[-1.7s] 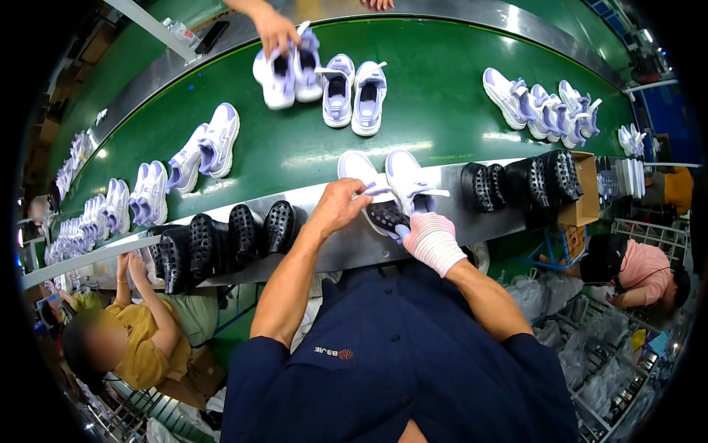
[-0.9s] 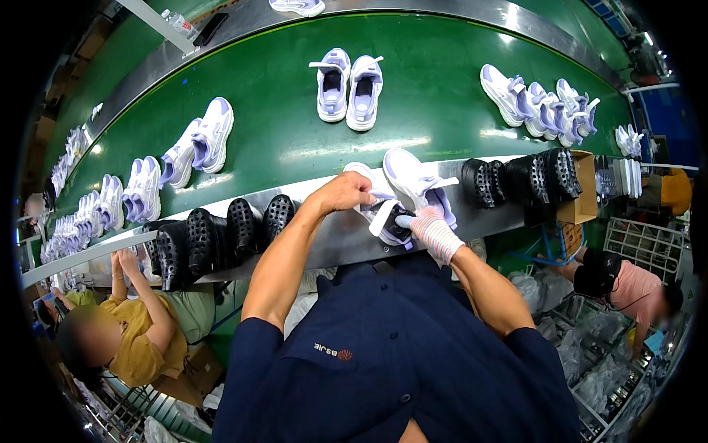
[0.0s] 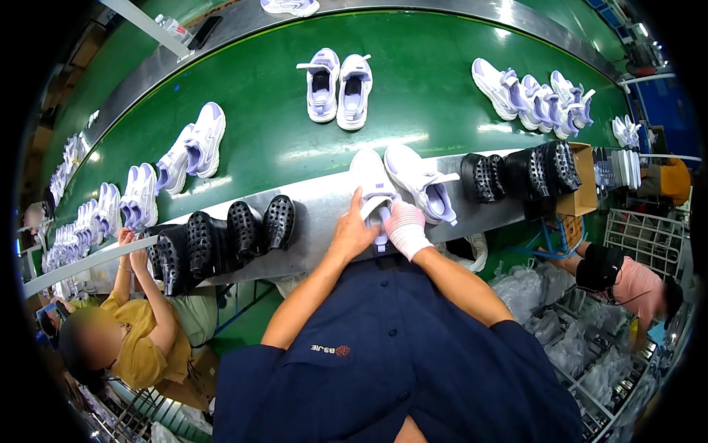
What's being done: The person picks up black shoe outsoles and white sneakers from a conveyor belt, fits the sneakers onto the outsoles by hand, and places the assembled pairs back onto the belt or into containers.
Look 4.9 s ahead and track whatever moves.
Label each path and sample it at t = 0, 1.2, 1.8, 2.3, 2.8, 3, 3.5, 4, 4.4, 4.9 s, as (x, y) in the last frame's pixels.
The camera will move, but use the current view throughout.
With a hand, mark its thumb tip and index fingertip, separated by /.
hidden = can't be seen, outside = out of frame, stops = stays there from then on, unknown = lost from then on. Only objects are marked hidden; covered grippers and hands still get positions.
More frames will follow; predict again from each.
white and lavender sneaker: (373, 193) (368, 192) (377, 89) (372, 75) stops
white and lavender sneaker: (419, 184) (409, 181) (420, 92) (413, 84) stops
white and lavender sneaker: (494, 90) (494, 90) (494, 90) (479, 90) (424, 138) (389, 187) (412, 185) stops
white and lavender sneaker: (518, 96) (518, 96) (518, 96) (504, 85) (470, 135) (440, 171) (479, 168) (479, 168) (479, 168) (445, 179)
black perforated shoe insert: (376, 213) (376, 208) (387, 91) (375, 70) stops
black perforated shoe insert: hidden hidden hidden hidden hidden (513, 171) (503, 176) (498, 231) (456, 220) (445, 208)
left hand: (375, 227)/(356, 187) (391, 253)/(401, 220) (417, 132)/(418, 114) (399, 190)/(394, 175) (426, 183)/(410, 145) (381, 211)/(364, 185) (377, 192)/(378, 177) (471, 213)/(469, 194) (452, 194)/(442, 196) (426, 188)/(425, 182)
right hand: (386, 215)/(393, 211) (416, 216)/(420, 214) (511, 116)/(514, 118) (496, 95)/(497, 95) (444, 171)/(446, 171) (412, 208)/(411, 204) (498, 193)/(510, 190) (500, 252)/(503, 243) (456, 237)/(460, 239) (429, 209)/(437, 208)

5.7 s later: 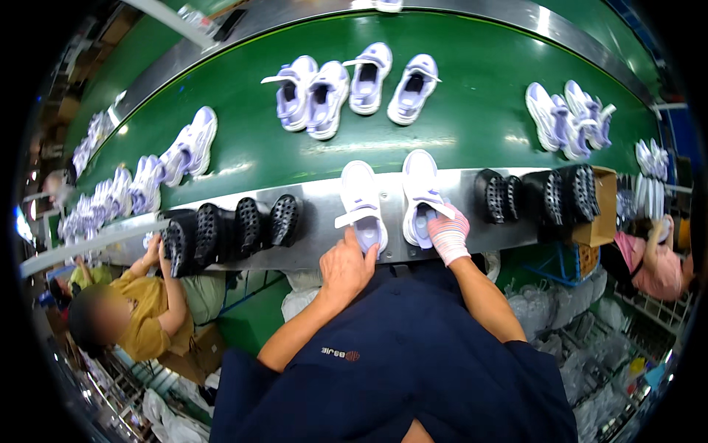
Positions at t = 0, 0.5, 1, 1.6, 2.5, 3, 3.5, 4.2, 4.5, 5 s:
white and lavender sneaker: (363, 207) (388, 189) (388, 189) (388, 189) (401, 188) (401, 193) (393, 187) (388, 190) (400, 174) (444, 92)
white and lavender sneaker: (421, 198) (432, 194) (432, 194) (432, 194) (432, 194) (432, 194) (432, 194) (434, 189) (433, 182) (476, 97)
white and lavender sneaker: (569, 127) (569, 127) (569, 127) (569, 127) (569, 127) (569, 127) (569, 127) (569, 127) (569, 127) (554, 125)
black perforated shoe insert: (424, 210) hidden hidden hidden hidden hidden hidden hidden (429, 179) (483, 94)
black perforated shoe insert: (250, 223) (250, 223) (346, 212) (395, 247) hidden hidden (390, 202) (391, 211) (402, 181) (451, 89)
left hand: (380, 247)/(364, 234) (275, 241)/(252, 237) (352, 258)/(331, 244) (389, 216)/(384, 213) (406, 188)/(400, 187) (392, 233)/(380, 211) (386, 213)/(376, 176) (406, 253)/(412, 226) (428, 221)/(420, 209) (449, 173)/(451, 156)
right hand: (434, 217)/(437, 215) (432, 239)/(448, 238) (355, 245)/(347, 227) (396, 269)/(417, 264) (402, 220)/(402, 212) (441, 234)/(452, 227) (400, 206)/(414, 183) (433, 217)/(443, 212) (484, 163)/(493, 162) (546, 127)/(546, 130)

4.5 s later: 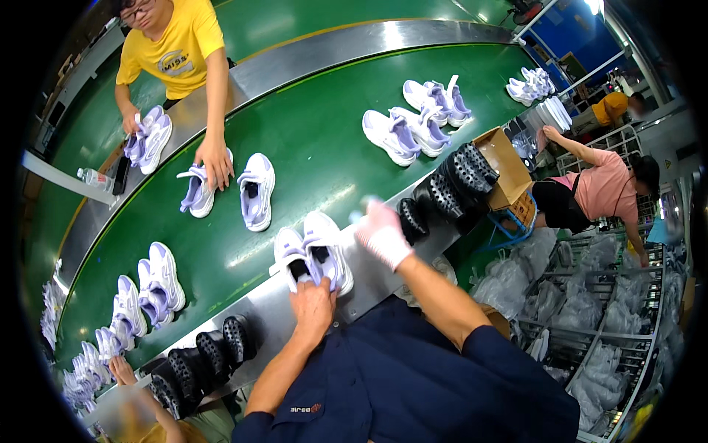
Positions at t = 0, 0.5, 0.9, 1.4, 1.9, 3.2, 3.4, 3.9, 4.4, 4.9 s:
white and lavender sneaker: (295, 262) (297, 170) stops
white and lavender sneaker: (327, 253) (326, 158) stops
white and lavender sneaker: (389, 137) (389, 137) (365, 111) (290, 297) (298, 300) (298, 300) (298, 300) (298, 300) (325, 276) (326, 271)
white and lavender sneaker: (420, 132) (414, 130) (390, 116) (311, 269) (327, 277) (319, 265) (330, 253) (339, 252) (346, 247) (347, 247)
black perforated shoe insert: (321, 254) (327, 154) stops
black perforated shoe insert: (299, 269) (297, 167) stops
black perforated shoe insert: hidden hidden hidden (416, 212) (418, 214) (342, 280) (344, 265) (348, 257) stops
left hand: (337, 290)/(325, 284) (328, 245)/(322, 229) (319, 266)/(306, 247) (307, 306)/(285, 286) (287, 307)/(285, 297) (328, 274)/(321, 258) (334, 261)/(334, 241) (336, 261)/(340, 236) (333, 299)/(310, 284) (239, 359)/(222, 361)
right hand: (356, 215)/(366, 207) (408, 138)/(411, 139) (388, 113)/(394, 113) (321, 297)/(324, 292) (419, 233)/(432, 223) (350, 290)/(362, 284) (350, 274)/(353, 265) (344, 264)/(356, 253) (359, 261)/(360, 251) (339, 296)/(341, 288)

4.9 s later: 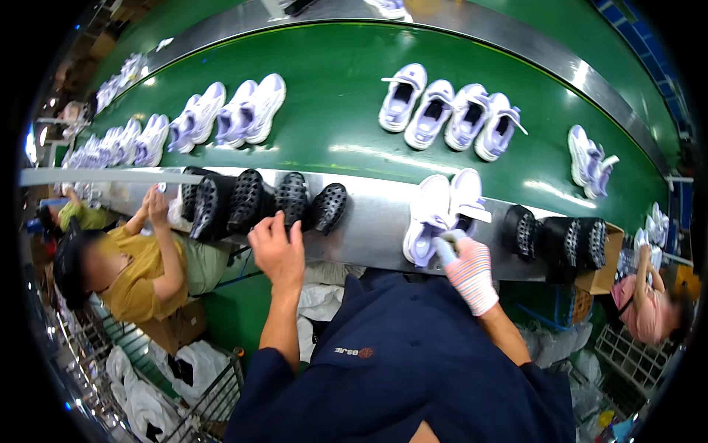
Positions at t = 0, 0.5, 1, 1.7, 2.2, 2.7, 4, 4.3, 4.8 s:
white and lavender sneaker: (427, 219) (427, 219) (431, 205) (422, 203) (423, 202) (419, 195) (503, 116) stops
white and lavender sneaker: (465, 207) (465, 207) (465, 207) (465, 207) (455, 208) (454, 210) (529, 136) stops
white and lavender sneaker: (581, 156) (581, 156) (581, 156) (581, 156) (581, 156) (581, 156) (480, 164) (425, 213) (435, 206)
white and lavender sneaker: (597, 172) (597, 172) (597, 172) (597, 172) (597, 172) (597, 172) (541, 182) (484, 225) (503, 228)
black perforated shoe insert: (478, 224) (492, 228) (492, 228) (492, 228) (465, 221) (467, 217) (534, 134) stops
black perforated shoe insert: (291, 199) (405, 254) (429, 253) (424, 228) (421, 214) (418, 206) (509, 113) stops
left hand: (295, 226)/(278, 215) (422, 233)/(418, 215) (431, 227)/(426, 211) (430, 219)/(431, 214) (430, 223)/(416, 194) (445, 256)/(448, 242) (491, 217)/(491, 165) (420, 219)/(415, 195) (455, 231)/(465, 223)
right hand: (439, 244)/(444, 239) (418, 261)/(413, 253) (436, 271)/(450, 276) (423, 230)/(430, 226) (465, 235)/(470, 231) (471, 228)/(477, 224) (504, 217)/(508, 220) (459, 248)/(458, 243) (524, 252)/(538, 253)

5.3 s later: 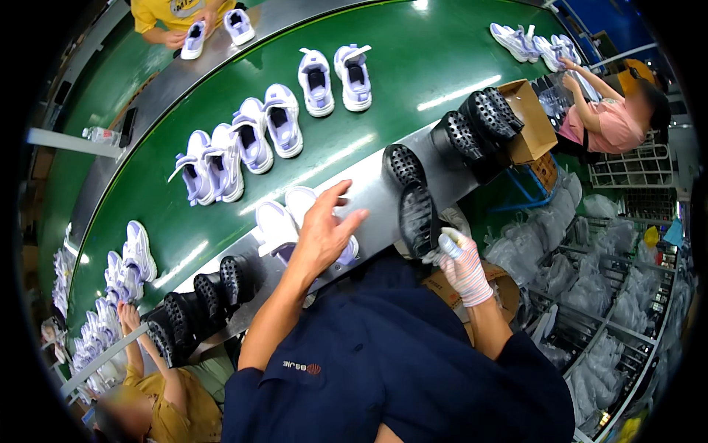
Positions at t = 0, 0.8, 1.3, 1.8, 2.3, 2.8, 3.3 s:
white and lavender sneaker: (278, 230) (278, 230) (278, 230) (284, 237) (310, 211) stops
white and lavender sneaker: (312, 217) (317, 223) (328, 203) (338, 197) (353, 196) stops
black perforated shoe insert: (418, 220) (340, 233) (342, 211) (345, 204) hidden hidden hidden
black perforated shoe insert: hidden hidden hidden (212, 290) (212, 290) (274, 250) (344, 255)
left hand: (361, 213)/(347, 181) (322, 223)/(320, 222) (345, 223)/(310, 198) (308, 264)/(281, 253) (235, 294)/(222, 296) (303, 287)/(275, 280) (327, 233)/(322, 230)
right hand: (443, 236)/(432, 230) (355, 246)/(375, 237) (354, 218)/(363, 204) (358, 208)/(363, 199) (370, 224)/(379, 220) (280, 265)/(277, 263) (343, 276)/(362, 260)

